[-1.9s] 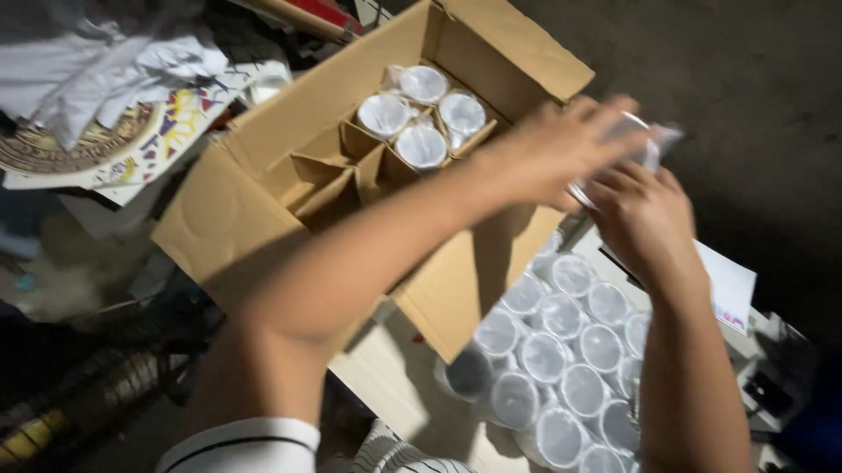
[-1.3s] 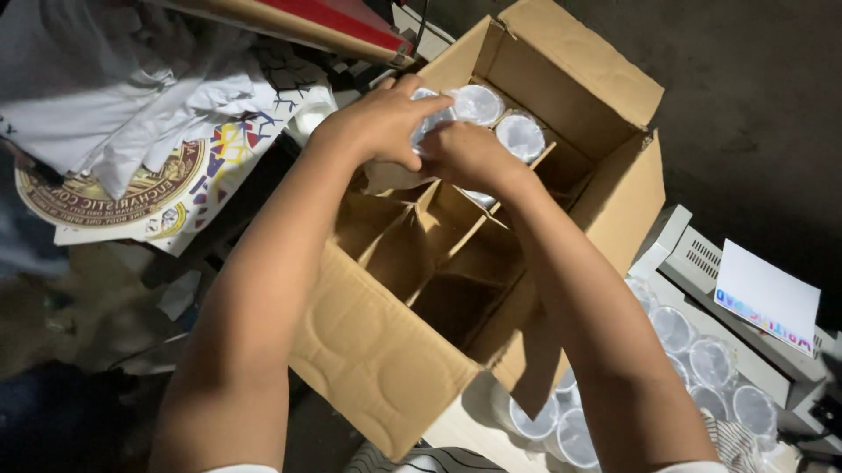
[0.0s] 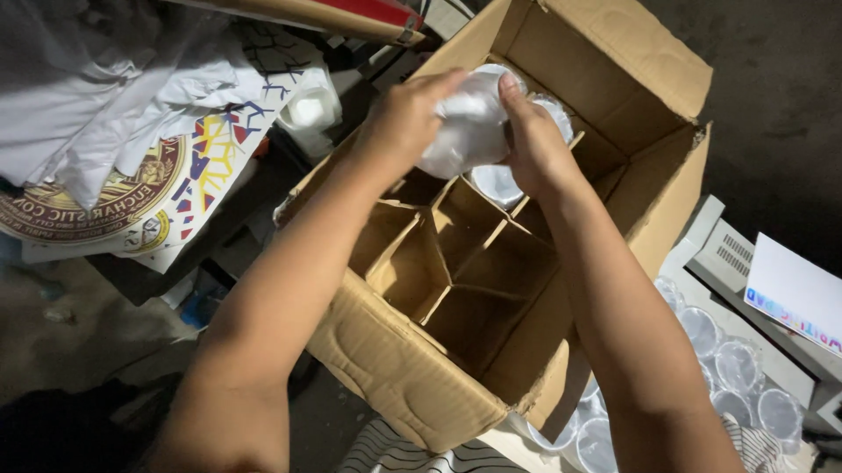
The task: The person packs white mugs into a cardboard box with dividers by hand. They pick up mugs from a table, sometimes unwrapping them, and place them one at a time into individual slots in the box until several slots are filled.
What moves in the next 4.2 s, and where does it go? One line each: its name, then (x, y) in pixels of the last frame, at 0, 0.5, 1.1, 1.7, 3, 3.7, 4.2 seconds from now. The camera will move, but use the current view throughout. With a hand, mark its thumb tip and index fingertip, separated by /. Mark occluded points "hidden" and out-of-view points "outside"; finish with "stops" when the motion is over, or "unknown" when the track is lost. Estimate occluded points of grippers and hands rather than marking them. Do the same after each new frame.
white mug in plastic wrap: (467, 125) (451, 121) (441, 157) (436, 171) (448, 164) (621, 99) (641, 104)
left hand: (443, 114)/(470, 71) (427, 110)/(437, 77) (414, 156)/(445, 128) (403, 200)/(411, 181) (418, 193)/(431, 138) (566, 115)/(579, 104) (617, 106)/(614, 53)
right hand: (511, 79)/(478, 100) (447, 158)/(463, 158) (439, 193)/(446, 189) (430, 214)/(439, 209) (441, 183)/(445, 177) (637, 117)/(637, 91) (665, 119)/(674, 84)

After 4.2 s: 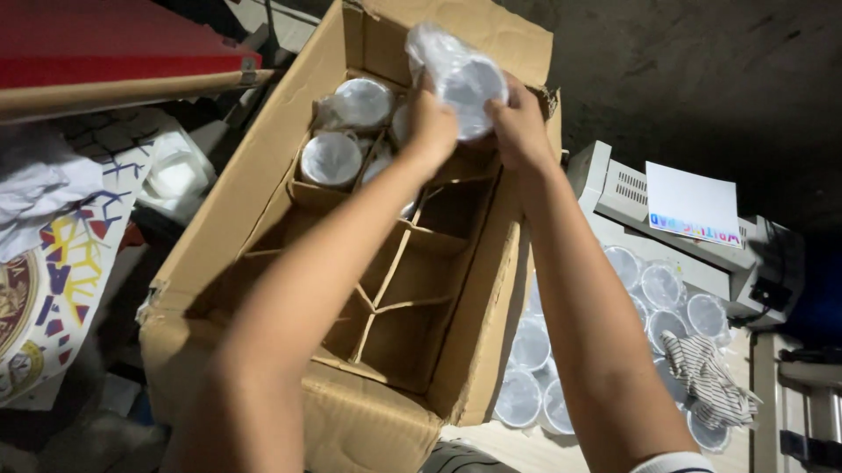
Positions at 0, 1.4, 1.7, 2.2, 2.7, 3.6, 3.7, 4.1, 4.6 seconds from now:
white mug in plastic wrap: (466, 95) (464, 138) (462, 137) (459, 126) (462, 145) (458, 145) (461, 144) (448, 144) hidden
left hand: (447, 102)/(426, 57) (440, 152)/(437, 142) (438, 141)/(434, 133) (443, 126)/(439, 142) (446, 147)/(441, 158) (443, 165)/(448, 152) (447, 162)/(447, 162) (461, 174)/(463, 173) (489, 163)/(490, 142)
right hand: (487, 102)/(485, 70) (483, 111)/(473, 100) (486, 107)/(477, 94) (483, 99)/(491, 89) (487, 136)/(487, 129) (476, 139)/(477, 138) (475, 142)/(475, 141) (465, 137)/(464, 137) (486, 121)/(496, 93)

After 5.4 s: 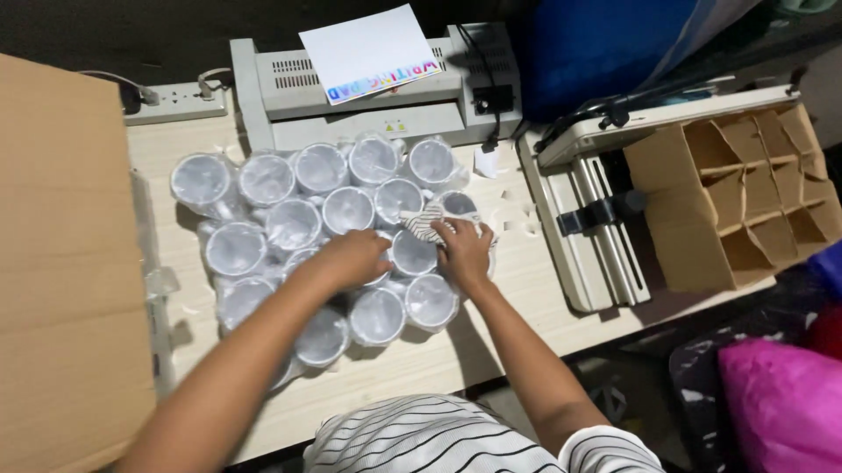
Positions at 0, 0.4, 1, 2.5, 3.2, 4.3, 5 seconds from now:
white mug: (432, 163) (432, 163) (432, 163) (377, 224) (375, 225) (377, 226) (379, 219)
striped cloth: (437, 221) (471, 209) (497, 230) (443, 289) stops
clear plastic bag: (443, 168) (443, 168) (443, 168) (382, 233) (379, 235) (388, 235) (386, 241)
left hand: (389, 269)/(388, 248) (451, 239)/(447, 226) (461, 255)/(458, 233) (356, 228)/(334, 214) (354, 227)/(340, 216) (339, 234)/(334, 232) (340, 236)/(332, 229)
right hand: (438, 250)/(432, 224) (475, 231)/(469, 209) (472, 202)/(473, 191) (392, 201)/(400, 215) (385, 213)/(377, 185) (413, 258)/(411, 254) (420, 241)/(426, 234)

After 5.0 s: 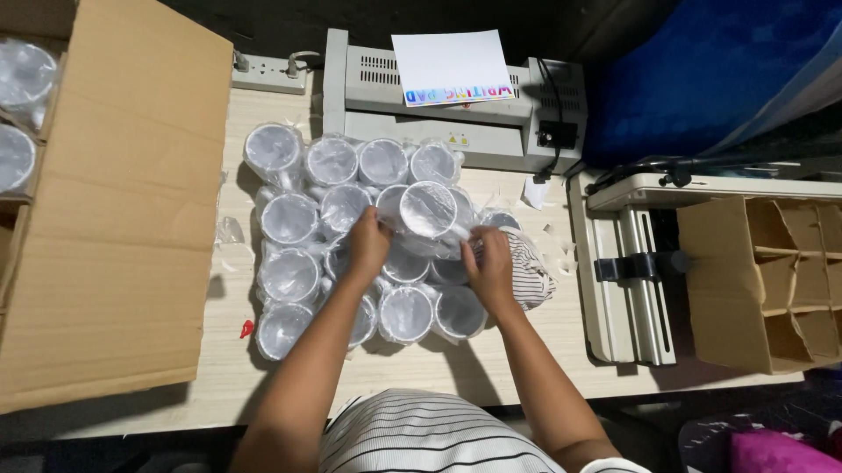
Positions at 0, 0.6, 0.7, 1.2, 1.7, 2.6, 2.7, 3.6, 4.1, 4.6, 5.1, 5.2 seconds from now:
white mug: (429, 214) (437, 215) (437, 214) (435, 216) (432, 213) (459, 209) (470, 203) (444, 216) (444, 216) (430, 230) (438, 225) (440, 230)
striped cloth: (526, 269) (526, 269) (526, 269) (526, 269) (526, 269) (526, 269) (526, 269) (518, 258) (529, 238) (467, 201) (457, 208) (469, 215)
clear plastic bag: (429, 236) (442, 233) (442, 231) (439, 239) (436, 237) (392, 215) (377, 204) (373, 189) stops
left hand: (385, 222)/(379, 213) (412, 206)/(420, 189) (411, 205)/(417, 181) (405, 223)/(397, 213) (396, 203)/(398, 194) (361, 203)/(369, 195) (334, 187)/(335, 183) (397, 233)/(394, 215) (412, 236)/(413, 221) (406, 250)/(402, 244) (400, 244)/(413, 243) (404, 235)/(428, 242)
right hand: (464, 243)/(470, 238) (464, 193)/(465, 194) (459, 193)/(463, 192) (462, 258)/(464, 245) (472, 226)/(476, 229) (495, 214)/(485, 208) (506, 210)/(494, 205) (490, 217)/(494, 208) (532, 264)/(525, 244) (413, 256)/(429, 212) (442, 254)/(450, 244) (446, 264)/(460, 255)

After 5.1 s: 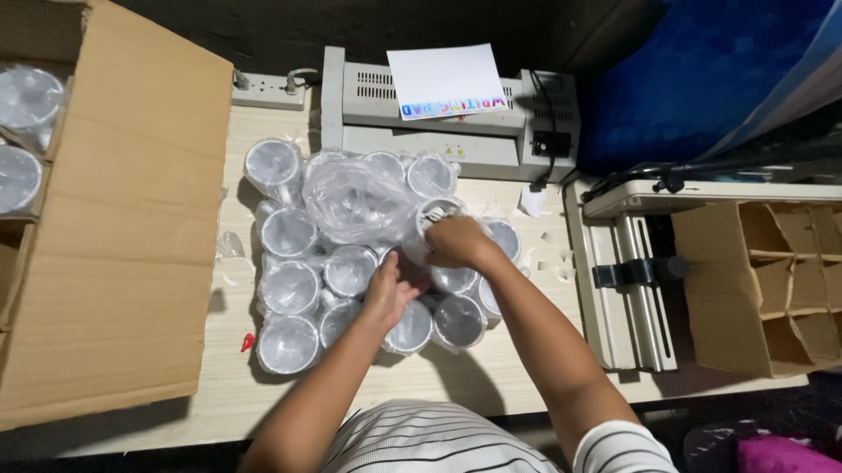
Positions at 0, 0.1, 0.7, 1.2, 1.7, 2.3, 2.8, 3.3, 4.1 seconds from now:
white mug: (430, 233) (431, 237) (449, 237) (443, 237) (459, 233) (452, 224) (433, 226) (414, 195) (402, 197)
striped cloth: (438, 217) (449, 224) hidden hidden (453, 304) (461, 293) (437, 309) (453, 266) (512, 241)
left hand: (393, 252)/(406, 251) (396, 244)/(421, 250) (423, 217)/(424, 206) (446, 232)/(397, 184) (387, 220)/(391, 183) (392, 214)/(399, 193) (413, 214)/(399, 190) (373, 181)/(404, 184) (345, 178)/(399, 168)
right hand: (435, 261)/(442, 251) (438, 272)/(452, 262) (432, 290)/(426, 243) (411, 311)/(419, 243) (453, 272)/(442, 236) (493, 266)/(449, 229) (458, 251)/(418, 221) (461, 266)/(448, 228) (513, 237)/(512, 216)

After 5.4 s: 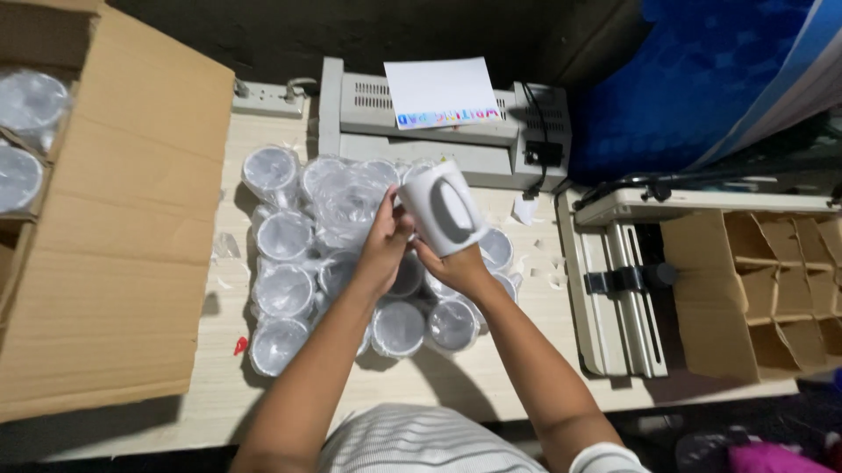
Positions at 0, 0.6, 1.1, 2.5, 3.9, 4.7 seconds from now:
white mug: (442, 208) (424, 212) (429, 204) (421, 196) (442, 226) (403, 241)
striped cloth: hidden (426, 274) hidden (459, 170) (480, 240) (419, 212)
left hand: (399, 216)/(391, 184) (398, 223)/(414, 200) (375, 198)/(386, 197) (410, 227)/(406, 213) (454, 270)/(407, 190) (444, 260)/(406, 188)
right hand: (416, 243)/(418, 219) (468, 245)/(425, 222) (403, 250)/(403, 224) (466, 177)/(453, 183) (491, 192)/(452, 189) (431, 243)/(417, 223)

